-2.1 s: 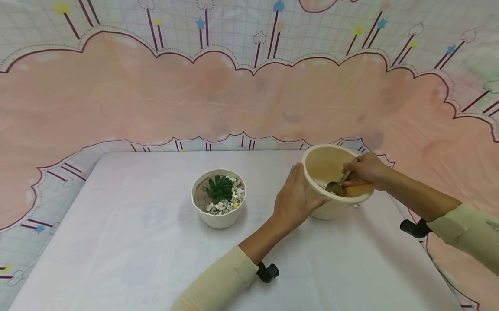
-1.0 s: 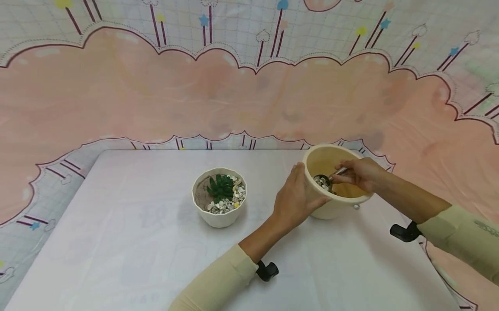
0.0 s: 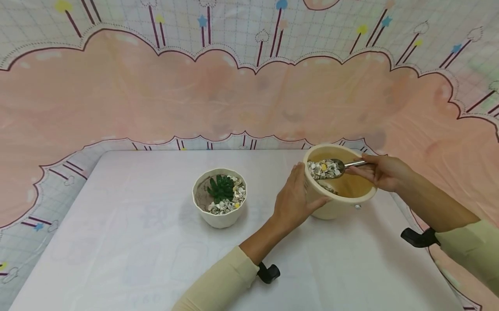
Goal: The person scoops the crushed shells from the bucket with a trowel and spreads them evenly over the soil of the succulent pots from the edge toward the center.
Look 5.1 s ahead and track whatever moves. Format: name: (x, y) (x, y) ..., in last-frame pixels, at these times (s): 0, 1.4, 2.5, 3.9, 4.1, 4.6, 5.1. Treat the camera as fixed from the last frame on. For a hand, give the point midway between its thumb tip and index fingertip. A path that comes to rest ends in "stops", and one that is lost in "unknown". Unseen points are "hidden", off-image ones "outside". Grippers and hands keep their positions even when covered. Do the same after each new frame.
metal scoop trowel: (337, 168) (359, 157) (351, 154) (277, 159) (274, 160) (268, 163) (267, 165)
left hand: (311, 179) (311, 179) (305, 177) (209, 184) (206, 186) (206, 191) (207, 192)
right hand: (351, 156) (376, 156) (369, 153) (295, 148) (291, 149) (284, 151) (283, 151)

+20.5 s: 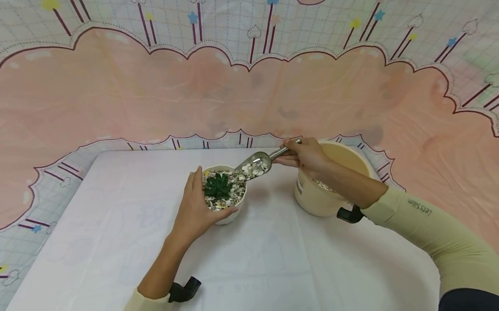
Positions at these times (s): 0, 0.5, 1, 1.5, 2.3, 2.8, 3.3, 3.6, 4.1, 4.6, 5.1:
metal scoop trowel: (262, 162) (261, 159) (261, 157) (261, 157) (260, 155) (262, 158) (267, 161) (267, 160) (264, 155) (256, 152) (257, 153)
right hand: (278, 143) (278, 142) (278, 142) (279, 141) (276, 137) (278, 140) (284, 142) (284, 141) (281, 139) (276, 136) (273, 134)

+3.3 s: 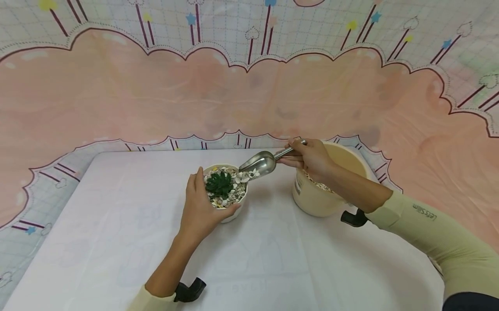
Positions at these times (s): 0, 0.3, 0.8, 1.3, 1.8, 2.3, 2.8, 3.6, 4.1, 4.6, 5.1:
metal scoop trowel: (266, 162) (266, 161) (262, 156) (255, 153) (256, 154) (264, 156) (299, 137) (340, 162) (329, 180) stops
right hand: (283, 143) (283, 142) (280, 139) (274, 137) (272, 135) (281, 137) (324, 116) (349, 129) (321, 153) (315, 161) (315, 164)

